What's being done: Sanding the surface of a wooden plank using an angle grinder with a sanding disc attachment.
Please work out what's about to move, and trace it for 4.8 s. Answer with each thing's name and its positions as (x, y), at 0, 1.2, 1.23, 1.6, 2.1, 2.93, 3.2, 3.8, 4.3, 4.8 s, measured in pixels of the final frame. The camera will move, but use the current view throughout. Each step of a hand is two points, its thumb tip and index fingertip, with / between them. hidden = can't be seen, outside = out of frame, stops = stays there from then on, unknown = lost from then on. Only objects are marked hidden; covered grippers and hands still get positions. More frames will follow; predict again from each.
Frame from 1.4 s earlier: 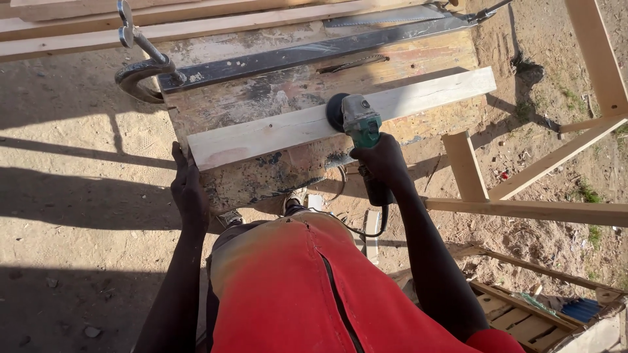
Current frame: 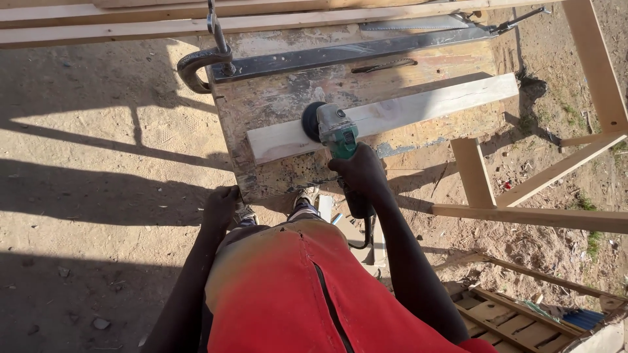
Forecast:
green angle grinder with sanding disc: (341, 143) (339, 165) (333, 164) (406, 147) (377, 160) (401, 144) (384, 149) (419, 128) (430, 122) (425, 118)
left hand: (238, 186)/(240, 189) (258, 205)/(255, 214) (259, 204)/(255, 213) (261, 205)/(260, 214) (262, 200)/(259, 211) (263, 198)/(262, 214) (264, 198)/(263, 214) (263, 198)/(262, 207) stops
right hand: (325, 167)/(343, 160) (325, 187)/(341, 176) (323, 186)/(339, 176) (387, 164)/(400, 163) (363, 181)/(376, 173) (384, 166)/(398, 159) (373, 172)/(385, 163) (405, 147)/(417, 143) (416, 142)/(429, 139) (415, 139)/(421, 138)

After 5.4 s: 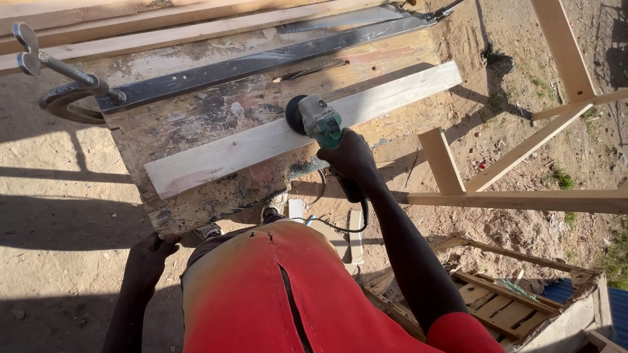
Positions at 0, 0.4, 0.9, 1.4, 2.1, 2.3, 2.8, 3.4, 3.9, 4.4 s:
green angle grinder with sanding disc: (328, 132) (336, 124) (329, 124) (333, 133) (398, 128) (437, 115) (443, 105) (449, 88) (348, 129) (347, 129)
short pale wooden plank: (307, 126) (307, 126) (307, 126) (307, 126) (316, 123) (320, 123) (328, 120) (333, 119) (334, 117) (314, 123)
left hand: (172, 237)/(180, 235) (174, 237)/(181, 234) (176, 237)/(180, 235) (178, 236)/(179, 244) (316, 146)/(306, 116) (322, 145)/(314, 116) (330, 154)/(326, 126) (286, 166)/(277, 140) (230, 170)/(176, 142) (198, 197)/(150, 169)
right hand: (321, 156)/(332, 150) (327, 148)/(337, 142) (321, 149)/(332, 145) (324, 157)/(335, 150) (381, 146)/(393, 143) (422, 131)/(430, 134) (429, 121)/(436, 125) (432, 106)/(439, 108) (348, 152)/(356, 143) (335, 157)/(347, 146)

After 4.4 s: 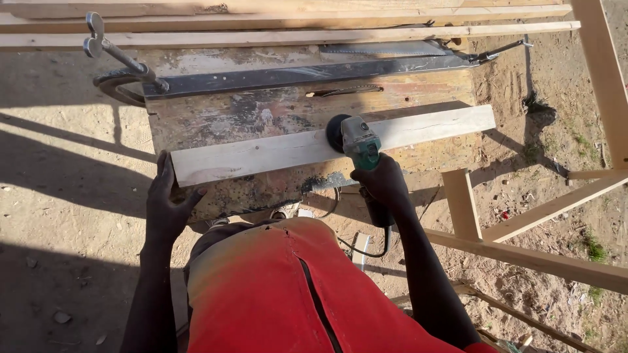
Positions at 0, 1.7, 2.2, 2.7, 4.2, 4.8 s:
green angle grinder with sanding disc: (365, 154) (219, 185) (275, 176) (250, 181) (260, 198) (223, 195)
short pale wooden plank: (334, 143) (288, 159) stops
right hand: (348, 179)/(362, 171) (200, 215)/(230, 202) (253, 202)/(275, 194) (237, 206)/(251, 202) (241, 224)/(254, 215) (212, 223)/(229, 213)

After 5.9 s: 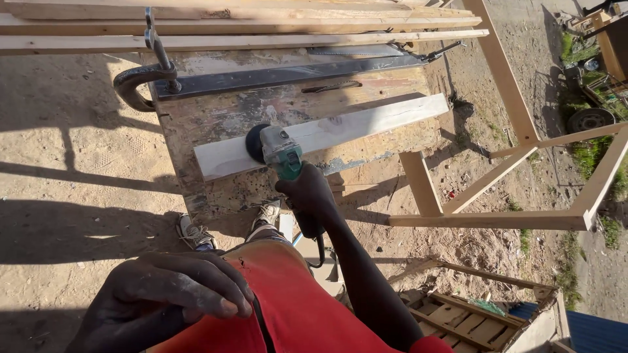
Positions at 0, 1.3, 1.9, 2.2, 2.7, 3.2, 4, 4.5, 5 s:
green angle grinder with sanding disc: (287, 164) (293, 165) (252, 191) (254, 189) (259, 195) (253, 196) (359, 138) (426, 127) (428, 117)
short pale wooden plank: (326, 132) (326, 132) (326, 132) (326, 132) (326, 132) (326, 132) (342, 123) (345, 125) (350, 125)
left hand: (199, 303)/(235, 315) (259, 283)/(288, 279) (204, 323)/(238, 314) (189, 329)/(219, 322) (161, 343)/(195, 335) (174, 337)/(209, 327) (245, 174)/(232, 149) (272, 162)/(254, 133) (288, 162)/(275, 126)
right hand: (280, 189)/(285, 184) (287, 192)/(293, 183) (247, 218)/(261, 203) (248, 216)/(259, 203) (249, 223)/(262, 209) (246, 222)/(260, 210) (342, 158)/(353, 158) (416, 142)/(420, 142) (425, 133)/(427, 131)

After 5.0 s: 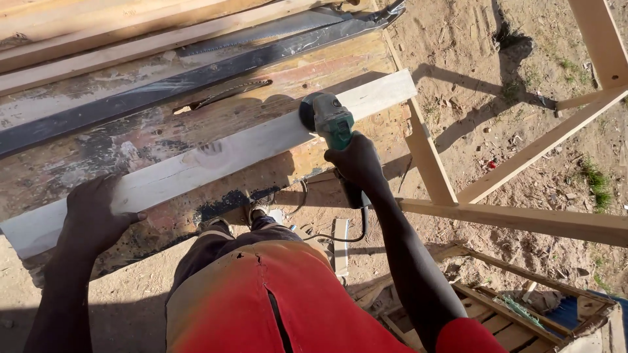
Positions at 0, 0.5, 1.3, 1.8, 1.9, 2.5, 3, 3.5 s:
green angle grinder with sanding disc: (337, 131) (312, 125) (224, 165) (305, 160) (273, 168) (409, 114) (380, 115) (418, 99)
short pale wooden plank: (221, 158) (216, 158) (208, 164) (207, 161) (206, 162) (203, 165) (234, 155) (234, 155)
left hand: (144, 217)/(122, 173) (137, 217)/(95, 182) (107, 232)/(38, 194) (130, 233)/(74, 200) (153, 232)/(104, 197) (258, 182)/(241, 150) (296, 181)/(299, 153) (236, 184)/(201, 171)
right hand: (328, 158)/(340, 150) (307, 153)/(317, 148) (227, 195)/(241, 182) (283, 186)/(303, 180) (257, 194)/(280, 183) (388, 138)/(400, 136) (374, 138)/(385, 133) (414, 123)/(419, 118)

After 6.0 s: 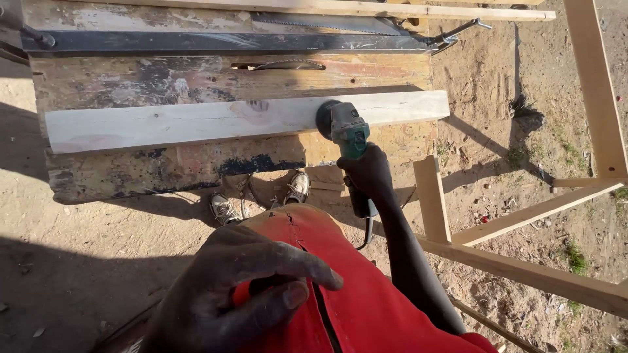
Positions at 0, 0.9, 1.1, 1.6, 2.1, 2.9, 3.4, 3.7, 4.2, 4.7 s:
green angle grinder with sanding disc: (352, 141) (299, 158) (260, 152) (313, 140) (343, 134) (329, 138) (273, 120) (280, 129) (218, 125) (323, 137)
right hand: (334, 165)/(350, 159) (289, 184)/(305, 174) (257, 180)/(274, 170) (302, 167)/(311, 163) (326, 160)/(335, 159) (313, 163)/(322, 163) (261, 148)/(270, 150) (270, 157)/(279, 159) (217, 154)/(232, 151) (300, 161)/(319, 160)

